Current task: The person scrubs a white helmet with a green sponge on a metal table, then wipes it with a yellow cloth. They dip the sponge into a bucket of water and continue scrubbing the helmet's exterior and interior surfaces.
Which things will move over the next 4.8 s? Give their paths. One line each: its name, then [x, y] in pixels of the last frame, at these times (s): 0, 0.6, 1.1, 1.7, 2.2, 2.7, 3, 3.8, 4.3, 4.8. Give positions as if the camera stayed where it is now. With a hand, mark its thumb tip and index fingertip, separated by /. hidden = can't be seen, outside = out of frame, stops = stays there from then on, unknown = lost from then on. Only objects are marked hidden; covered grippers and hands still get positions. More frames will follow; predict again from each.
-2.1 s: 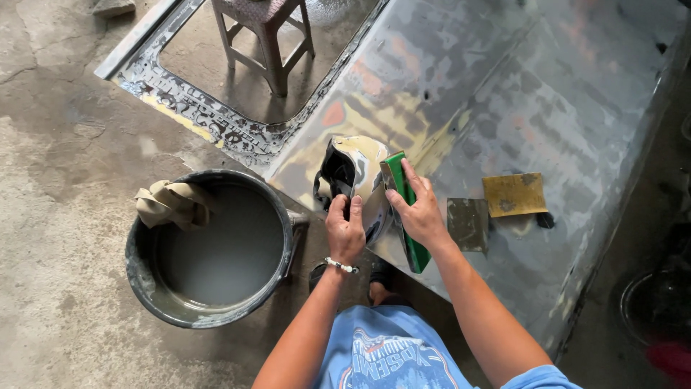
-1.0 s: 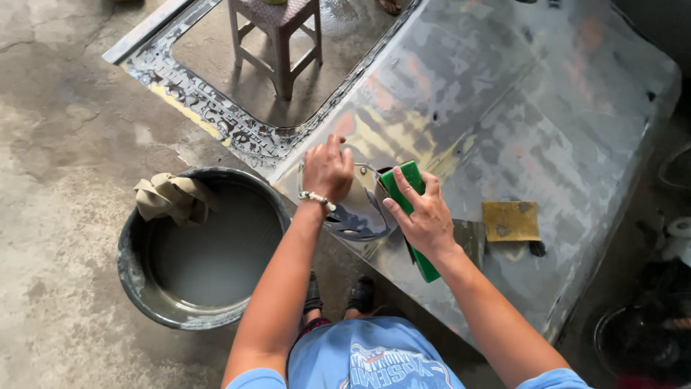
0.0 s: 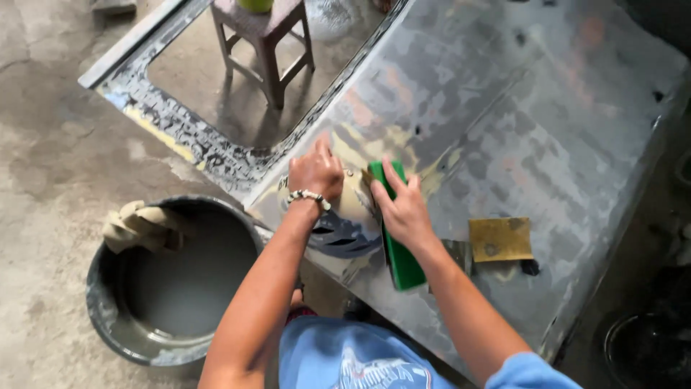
cream-white helmet: [347, 214] [353, 226] [354, 230] [353, 231] [349, 231] [355, 230] [356, 229] [351, 232] stops
green sanding sponge with sandpaper: [397, 225] [408, 236] [406, 235] [407, 246] [412, 252] [416, 240] [417, 235] [424, 240] [424, 242] [422, 245]
left hand: [336, 158]/[328, 146] [363, 174]/[351, 183] [375, 188]/[355, 193] [362, 175]/[354, 185] [360, 174]/[352, 166] [364, 180]/[357, 183] [364, 183]/[358, 185] [367, 186]/[361, 189] [365, 181]/[359, 182] [370, 181]/[361, 179]
right hand: [375, 188]/[387, 160] [391, 212]/[400, 175] [380, 225]/[401, 179] [380, 217]/[391, 186] [382, 231]/[387, 194] [386, 209]/[394, 183] [389, 198]/[397, 174] [389, 246]/[397, 200] [381, 242]/[389, 197] [379, 245]/[388, 200]

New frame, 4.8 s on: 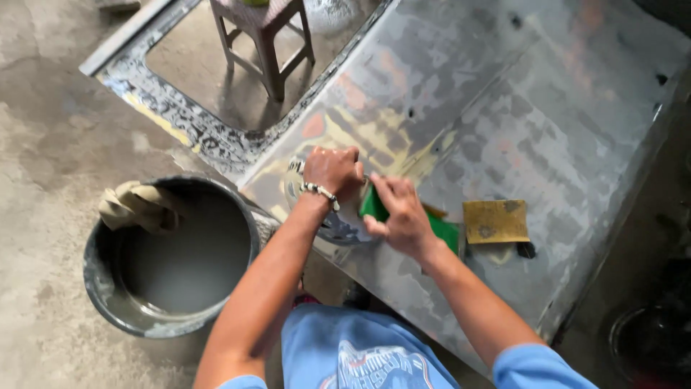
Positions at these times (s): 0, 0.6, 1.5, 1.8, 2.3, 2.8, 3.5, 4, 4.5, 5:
green sanding sponge with sandpaper: [409, 219] [404, 212] [406, 224] [407, 224] [406, 220] [408, 225] [397, 221] [403, 237] [398, 217] [386, 240]
left hand: [358, 160]/[350, 159] [359, 166]/[351, 163] [359, 155]/[352, 153] [360, 156]/[352, 155] [361, 158]/[352, 157] [360, 159]/[352, 156] [358, 155]/[351, 153] [366, 170]/[352, 163] [357, 175]/[337, 185] [346, 223]/[346, 203]
right hand: [366, 221]/[375, 176] [362, 211]/[372, 165] [364, 229]/[372, 183] [364, 222]/[375, 178] [364, 219]/[377, 175] [364, 230]/[373, 184] [388, 219]/[387, 179] [400, 202]/[400, 180] [367, 217]/[384, 176] [366, 243]/[373, 201]

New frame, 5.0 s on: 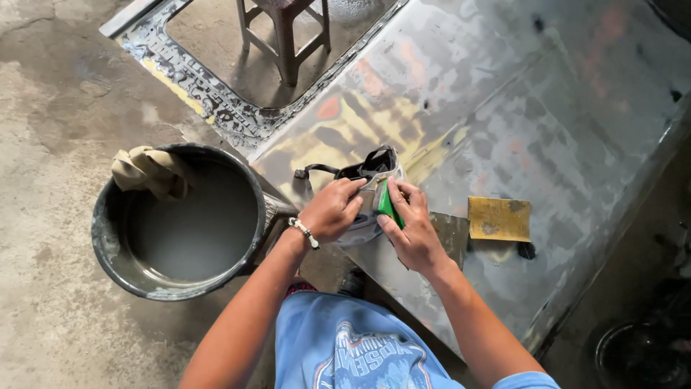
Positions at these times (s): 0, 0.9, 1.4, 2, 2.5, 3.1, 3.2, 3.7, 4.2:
cream-white helmet: [362, 196] [349, 186] [350, 184] [351, 184] [349, 188] [354, 185] [355, 186] [358, 184] [359, 191]
green sanding sponge with sandpaper: [402, 218] [391, 221] [394, 234] [398, 235] [410, 233] [402, 230] [412, 217] [414, 224] [400, 240]
left hand: [362, 200]/[363, 182] [362, 215]/[368, 182] [359, 209]/[366, 181] [357, 208]/[365, 180] [360, 220]/[369, 192] [361, 221]/[366, 188] [365, 226]/[368, 191] [379, 236]/[374, 186] [386, 237]/[379, 188]
right hand: [382, 220]/[392, 180] [369, 214]/[384, 181] [361, 228]/[375, 191] [360, 233]/[371, 194] [370, 226]/[384, 186] [374, 226]/[390, 192] [385, 206]/[406, 178] [385, 214]/[404, 186] [372, 232]/[388, 200]

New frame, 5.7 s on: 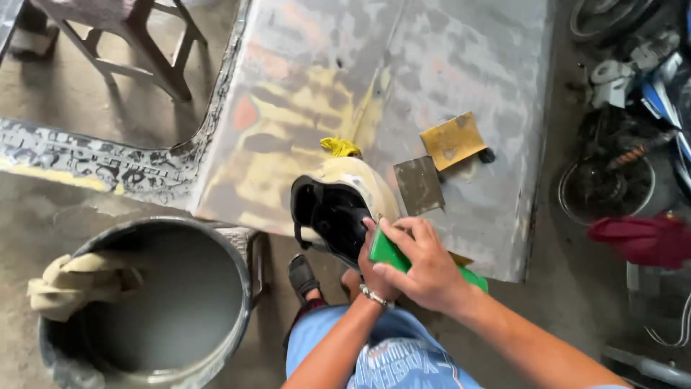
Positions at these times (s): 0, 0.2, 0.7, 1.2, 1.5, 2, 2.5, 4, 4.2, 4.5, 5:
cream-white helmet: [343, 210] [336, 192] [335, 189] [326, 193] [321, 186] [325, 190] [322, 196] [331, 196] [338, 206] [341, 199] [349, 195]
green sanding sponge with sandpaper: [424, 263] [414, 241] [416, 234] [408, 226] [396, 220] [397, 257] [392, 256] [398, 205] [397, 199] [406, 192] [400, 169]
left hand: [400, 221]/[389, 200] [388, 218]/[378, 195] [391, 226]/[358, 194] [375, 233]/[339, 191] [368, 229]/[333, 183] [363, 228]/[329, 186] [373, 233]/[344, 195] [345, 243]/[307, 195] [348, 215]/[325, 188] [335, 204]/[331, 184] [341, 191]/[336, 178]
right hand: [380, 270]/[384, 223] [374, 244]/[382, 198] [378, 237]/[384, 192] [365, 245]/[359, 197] [352, 231]/[348, 183] [364, 235]/[360, 203] [374, 229]/[368, 201] [377, 178]/[361, 159] [378, 188]/[364, 163] [371, 218]/[356, 172] [361, 178]/[349, 139]

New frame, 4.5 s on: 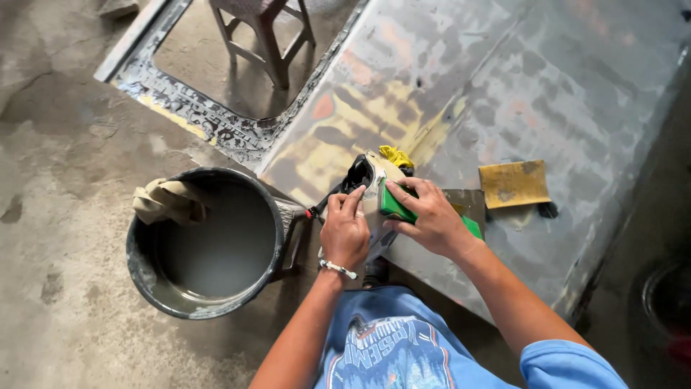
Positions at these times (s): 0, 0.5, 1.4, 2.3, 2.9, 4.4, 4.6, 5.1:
green sanding sponge with sandpaper: [429, 214] [431, 193] [423, 200] [421, 192] [421, 198] [414, 177] [415, 188] [417, 191]
left hand: [362, 205]/[364, 188] [368, 195]/[369, 183] [360, 192]/[363, 178] [357, 191]/[362, 180] [353, 188]/[359, 178] [356, 195]/[362, 183] stops
right hand: [389, 228]/[388, 183] [391, 190]/[392, 154] [380, 211]/[372, 171] [385, 202]/[376, 164] [385, 210]/[374, 174] [380, 173]/[380, 138] [379, 193]/[371, 160] [396, 163]/[393, 140]

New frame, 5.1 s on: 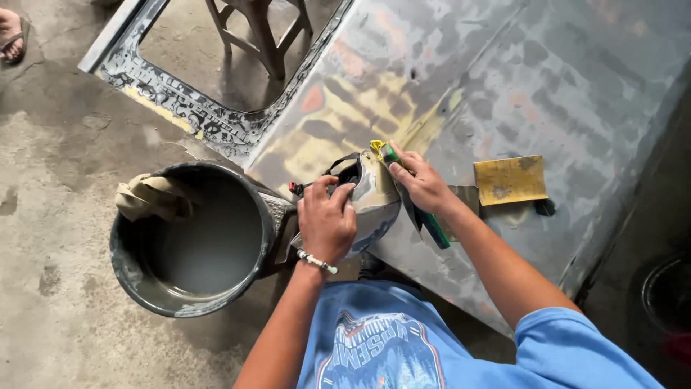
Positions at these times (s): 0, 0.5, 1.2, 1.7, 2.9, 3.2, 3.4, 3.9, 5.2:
cream-white helmet: [362, 201] [360, 204] [355, 207] [365, 208] [364, 195] [369, 189] [353, 200] [335, 186] [363, 179]
green sanding sponge with sandpaper: [415, 196] [413, 187] [410, 205] [432, 221] [420, 206] [430, 203] [434, 202] [393, 209] [405, 191]
left hand: [351, 202]/[352, 187] [364, 198]/[366, 179] [376, 195]/[367, 182] [368, 190]/[366, 185] [349, 178]/[349, 164] [335, 189]/[342, 172] [317, 180]/[328, 165] [331, 137]/[310, 142] [359, 134]/[363, 139]
right hand: [393, 167]/[390, 143] [379, 186]/[380, 149] [402, 197]/[395, 170] [420, 192]/[426, 169] [429, 176]/[417, 171] [432, 166]/[426, 147] [434, 168]/[422, 149] [387, 173]/[380, 153] [379, 174]/[393, 133]

